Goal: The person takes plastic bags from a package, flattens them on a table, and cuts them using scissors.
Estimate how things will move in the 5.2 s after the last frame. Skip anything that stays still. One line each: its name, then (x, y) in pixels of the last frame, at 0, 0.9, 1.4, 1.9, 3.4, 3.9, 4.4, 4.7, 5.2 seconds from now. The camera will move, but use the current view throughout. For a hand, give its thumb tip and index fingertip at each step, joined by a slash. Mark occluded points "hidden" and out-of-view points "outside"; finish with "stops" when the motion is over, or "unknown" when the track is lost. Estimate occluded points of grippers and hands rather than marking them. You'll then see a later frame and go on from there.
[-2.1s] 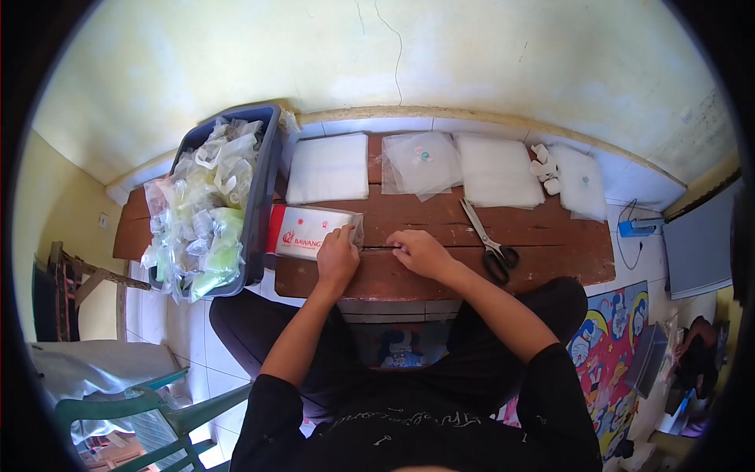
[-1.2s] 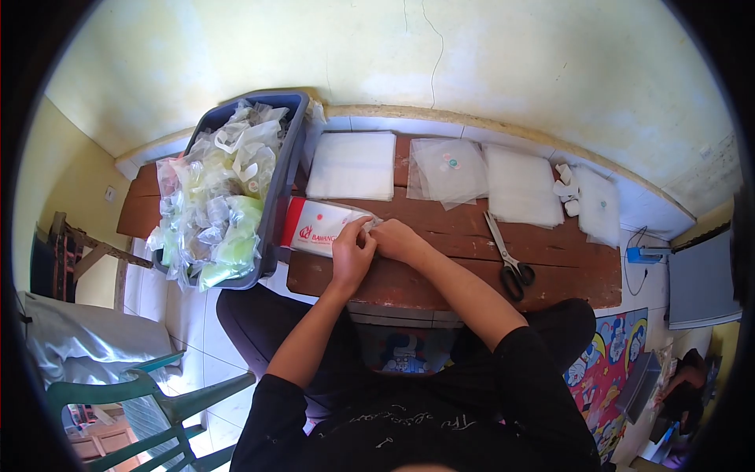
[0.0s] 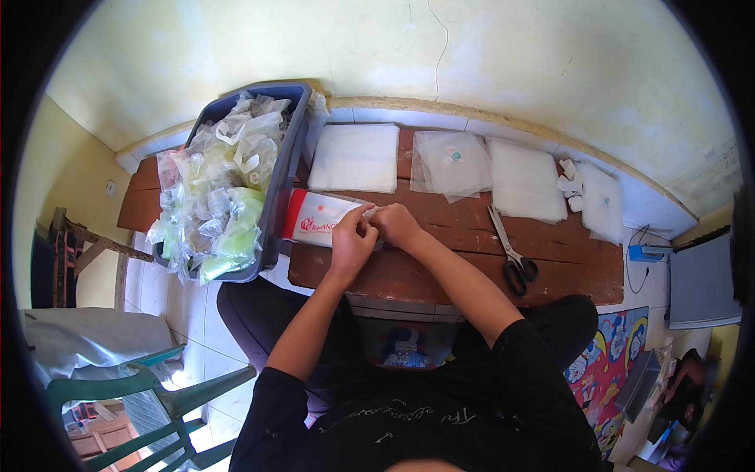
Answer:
left hand: (369, 225)/(370, 206) (377, 228)/(375, 207) (381, 228)/(377, 206) (377, 229)/(376, 209) (373, 224)/(371, 207) (371, 221)/(369, 206) (387, 224)/(381, 216) (381, 229)/(376, 222) (380, 227)/(377, 223)
right hand: (366, 229)/(369, 227) (379, 221)/(380, 219) (380, 222)/(381, 218) (380, 221)/(386, 214) (376, 214)/(378, 222) (377, 212)/(372, 219) (388, 213)/(381, 218) (385, 226)/(376, 225) (398, 240)/(386, 231)

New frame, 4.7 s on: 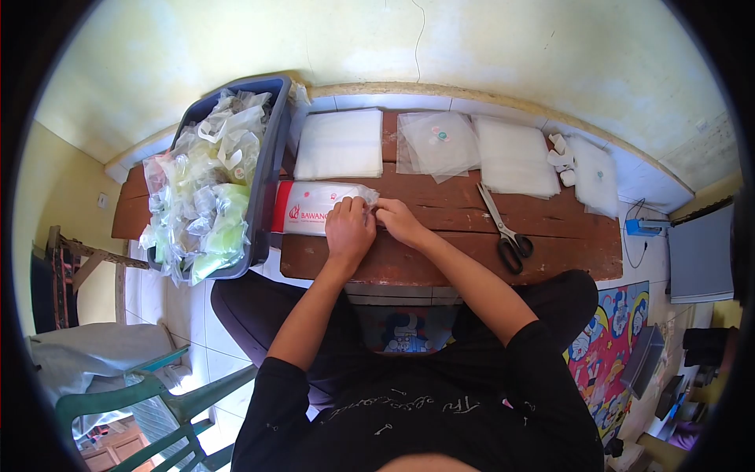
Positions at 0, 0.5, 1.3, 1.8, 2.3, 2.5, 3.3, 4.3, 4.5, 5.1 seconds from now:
clear plastic bag: hidden hidden (371, 199) (375, 202) (383, 207) (383, 206) (385, 208) (417, 203) (430, 221) (464, 274)
left hand: (369, 213)/(363, 207) (368, 211)/(364, 208) (375, 213)/(373, 210) (386, 217)/(383, 216) (398, 227)/(397, 222) (395, 223)/(394, 218) (400, 228)/(400, 224) (409, 236)/(401, 207) (396, 221)/(384, 197) (402, 223)/(420, 210)
right hand: (373, 210)/(364, 210) (386, 223)/(374, 215) (383, 228)/(385, 228) (380, 228)/(384, 229) (376, 232)/(375, 225) (380, 232)/(380, 225) (376, 235)/(370, 225) (432, 225)/(427, 218) (467, 208)/(461, 212) (495, 266)/(491, 258)

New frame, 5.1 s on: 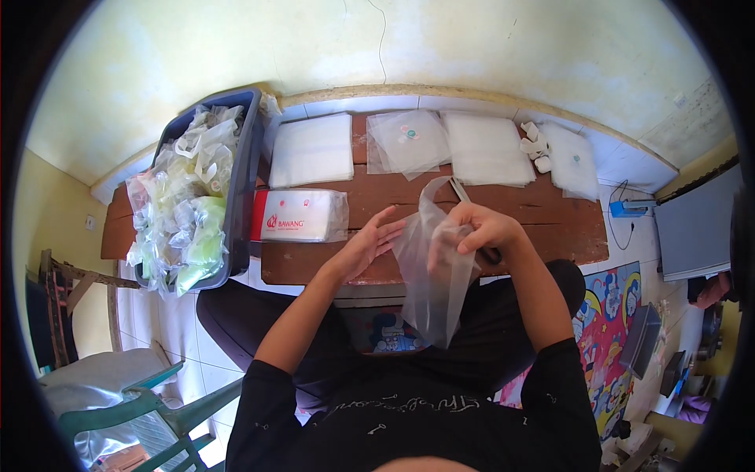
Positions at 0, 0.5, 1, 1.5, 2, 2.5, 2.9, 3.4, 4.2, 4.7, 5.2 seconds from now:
clear plastic bag: (434, 265) (427, 293) (427, 254) (410, 202) (413, 196) (428, 201) (423, 227) (431, 218) (431, 223) (418, 226) (406, 234)
left hand: (371, 221)/(391, 208) (415, 266)/(411, 222) (371, 219)/(371, 222) (323, 190)/(326, 196) (319, 189)/(313, 182) (331, 170)/(318, 148) (350, 195)/(344, 180) (370, 194)/(357, 166) (448, 228)/(445, 201) (414, 207)/(418, 199) (381, 222)/(377, 215)
right hand: (464, 255)/(461, 248) (456, 320)/(458, 302) (479, 222)/(481, 211) (487, 168)/(490, 167) (509, 150)/(509, 151) (517, 158)/(516, 158) (491, 186)/(497, 173) (503, 193)/(514, 171) (511, 198)/(511, 167) (421, 204)/(412, 174) (404, 220)/(404, 194)

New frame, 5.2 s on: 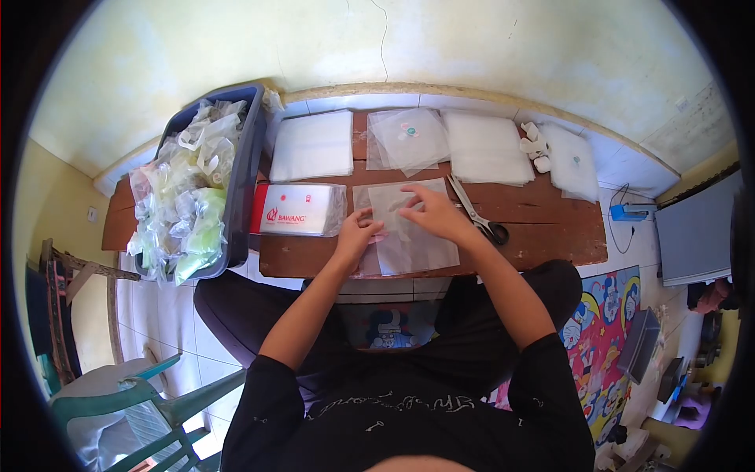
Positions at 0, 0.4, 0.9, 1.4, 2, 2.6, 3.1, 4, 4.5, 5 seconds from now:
clear plastic bag: (403, 229) (403, 226) (398, 225) (395, 226) (394, 226) (396, 225) (398, 224) (398, 214) stops
left hand: (379, 217)/(375, 210) (366, 222)/(363, 202) (359, 222)/(359, 215) (356, 224)/(356, 218) (354, 223)/(354, 217) (355, 223)/(356, 217) (392, 221)/(384, 195) unknown
right hand: (401, 215)/(401, 190) (435, 207)/(444, 190) (428, 214)/(440, 194) (429, 216)/(439, 194) (427, 215)/(436, 193) (428, 215)/(434, 201) (430, 213)/(436, 198) (431, 202)/(437, 188) (429, 204)/(434, 193) (427, 206)/(431, 195)

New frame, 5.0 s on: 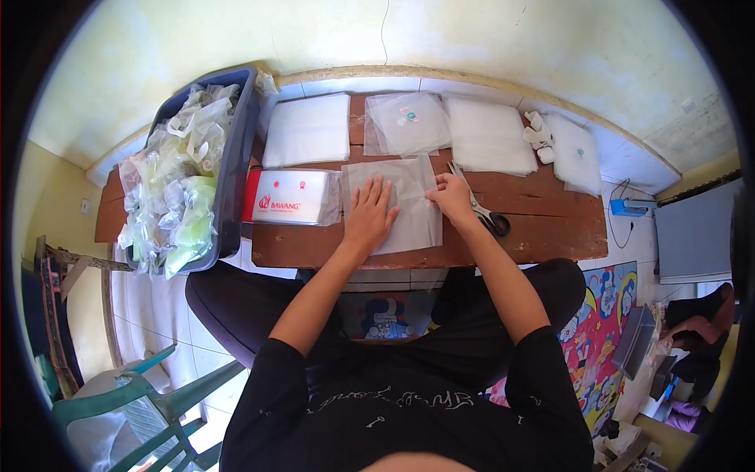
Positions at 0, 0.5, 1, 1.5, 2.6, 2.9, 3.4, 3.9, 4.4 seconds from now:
right hand: (426, 194)/(430, 183) (427, 194)/(434, 182) (413, 194)/(420, 174) (392, 207)/(407, 180) unknown

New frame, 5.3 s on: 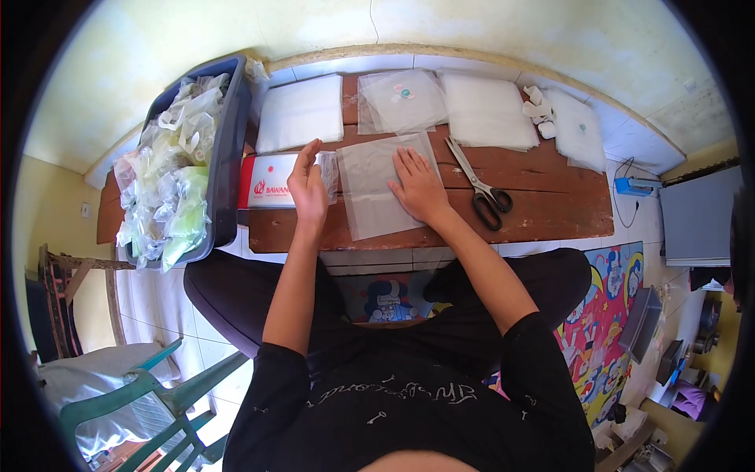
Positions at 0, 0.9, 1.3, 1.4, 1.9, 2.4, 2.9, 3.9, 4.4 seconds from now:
black-handled scissors: (479, 186) (479, 186) (479, 186) (479, 186) (479, 186) (479, 186) (479, 186) (479, 186) (490, 204)
left hand: (314, 167)/(316, 141) (366, 168)/(373, 152) (359, 163)/(367, 148) (365, 168)/(373, 153) (402, 190)/(406, 171) (386, 180)/(383, 159) (391, 180)/(381, 155) unknown

